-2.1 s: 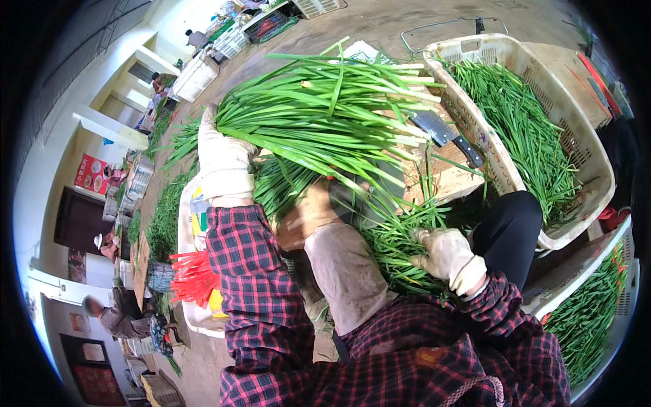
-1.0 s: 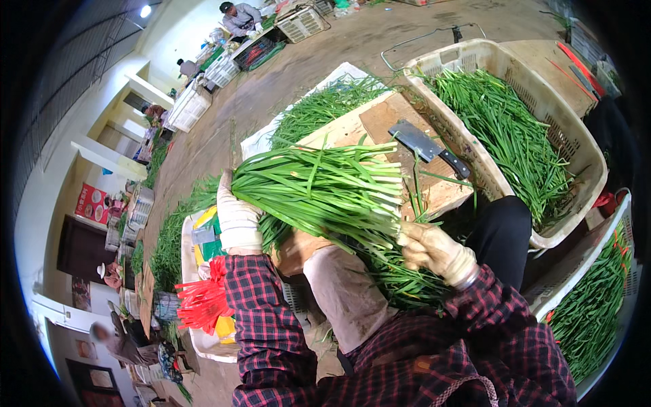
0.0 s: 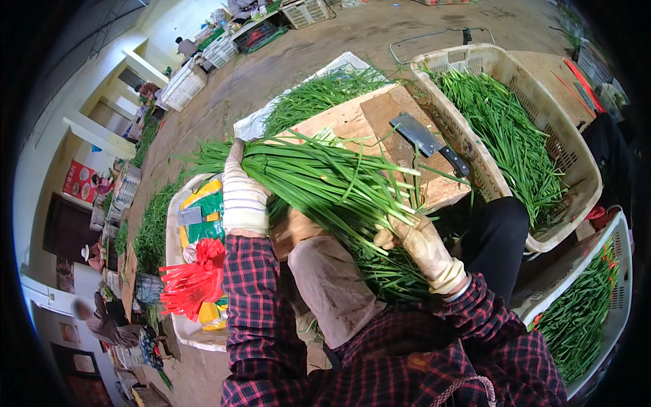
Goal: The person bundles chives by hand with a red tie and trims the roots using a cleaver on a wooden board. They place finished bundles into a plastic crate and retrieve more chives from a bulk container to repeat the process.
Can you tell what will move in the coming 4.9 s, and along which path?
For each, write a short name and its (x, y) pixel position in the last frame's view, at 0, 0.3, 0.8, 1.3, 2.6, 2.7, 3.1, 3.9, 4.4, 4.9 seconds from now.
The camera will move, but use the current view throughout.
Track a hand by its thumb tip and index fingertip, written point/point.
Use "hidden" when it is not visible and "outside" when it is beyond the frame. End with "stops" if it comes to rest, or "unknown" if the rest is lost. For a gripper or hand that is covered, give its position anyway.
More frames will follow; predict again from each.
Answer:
bunch of green chives: (313, 181) (300, 176) (305, 176) (296, 185) (291, 179) (288, 182) (286, 176) (299, 193) (284, 171) (282, 169)
left hand: (236, 138)/(254, 138) (221, 141)/(238, 140) (222, 134)/(240, 133) (225, 142)/(243, 142) (217, 147)/(231, 145) (214, 146)/(228, 143) (211, 139)/(227, 135) (219, 137)/(231, 140) (203, 133)/(220, 131) (203, 131)/(220, 129)
right hand: (395, 221)/(385, 226) (416, 262)/(426, 249) (391, 208)/(381, 200) (398, 224)/(389, 223) (418, 206)/(409, 214) (424, 237)/(419, 241) (379, 215)/(375, 183) (381, 263)/(389, 257) (375, 208)/(383, 196) (402, 241)/(398, 217)

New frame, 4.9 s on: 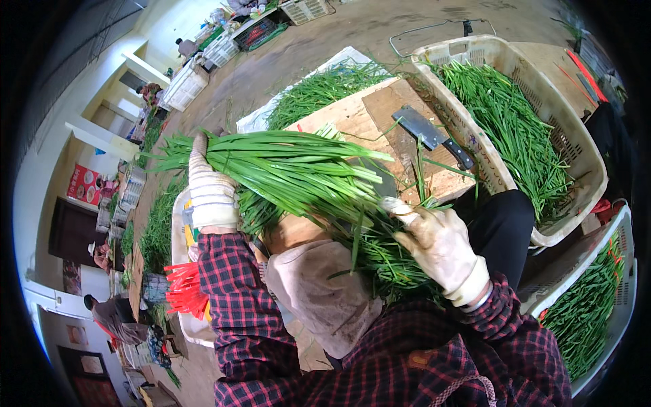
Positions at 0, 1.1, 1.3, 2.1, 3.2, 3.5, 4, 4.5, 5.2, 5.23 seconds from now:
bunch of green chives: (280, 168) (281, 187) (279, 188) (253, 212) (250, 232) (251, 235) (269, 274) (234, 254) (329, 265) (330, 264)
left hand: (199, 133)/(216, 130) (186, 142)/(210, 141) (191, 145)/(212, 143) (142, 196)/(158, 187) (138, 211)/(147, 201) (133, 210)/(141, 198) (133, 226)/(134, 228) (105, 234)/(117, 213) (294, 268)/(283, 271) (305, 280)/(292, 277)
right hand: (402, 237)/(397, 212) (377, 215)/(376, 207) (404, 237)/(412, 234) (424, 230)/(437, 226) (368, 206)/(372, 176) (420, 206)/(415, 211) (347, 245)/(333, 220) (417, 281)/(418, 248) (398, 176)/(374, 173) (391, 178)/(372, 175)

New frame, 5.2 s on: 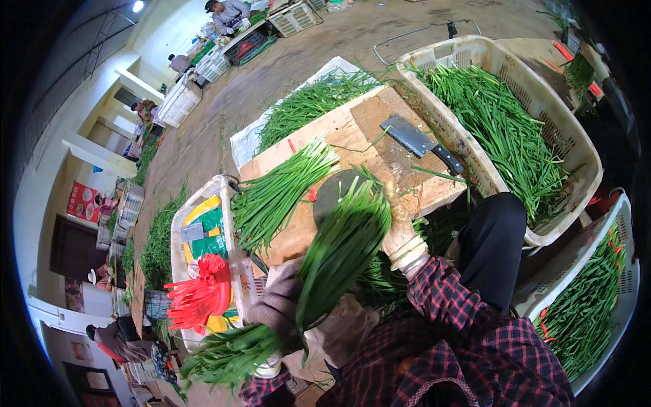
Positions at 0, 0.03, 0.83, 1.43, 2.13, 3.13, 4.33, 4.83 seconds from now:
bunch of green chives: (323, 277) (325, 275) (380, 260) (348, 284) (368, 252) (290, 155) (297, 163) (292, 162)
left hand: (290, 281)/(279, 284) (301, 292)/(289, 290) (413, 300)/(361, 233) (340, 298)/(380, 257) (385, 261)/(376, 223) (309, 175)/(287, 136) (303, 177)/(289, 153) (301, 173)/(284, 154)
right hand: (388, 187)/(364, 185) (381, 189)/(363, 186) (367, 218)/(372, 188) (364, 244)/(357, 213) (378, 199)/(380, 148) (272, 108)/(275, 78) (331, 158)/(337, 151) (317, 162)/(317, 154)

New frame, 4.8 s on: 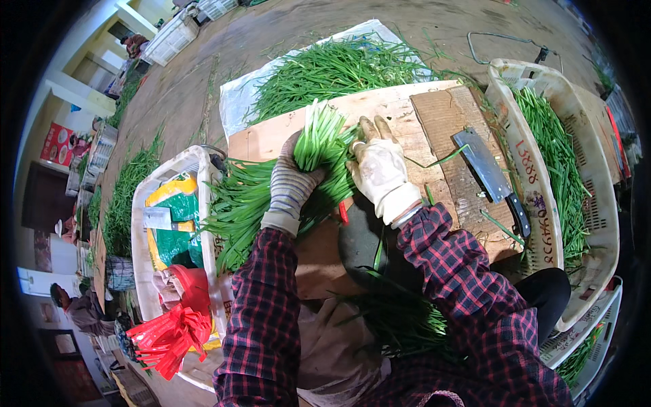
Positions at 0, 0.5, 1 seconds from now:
bunch of green chives: (313, 148) (316, 152) (305, 158)
right hand: (354, 160)/(358, 149) (377, 130)/(379, 128) (477, 311)/(475, 305)

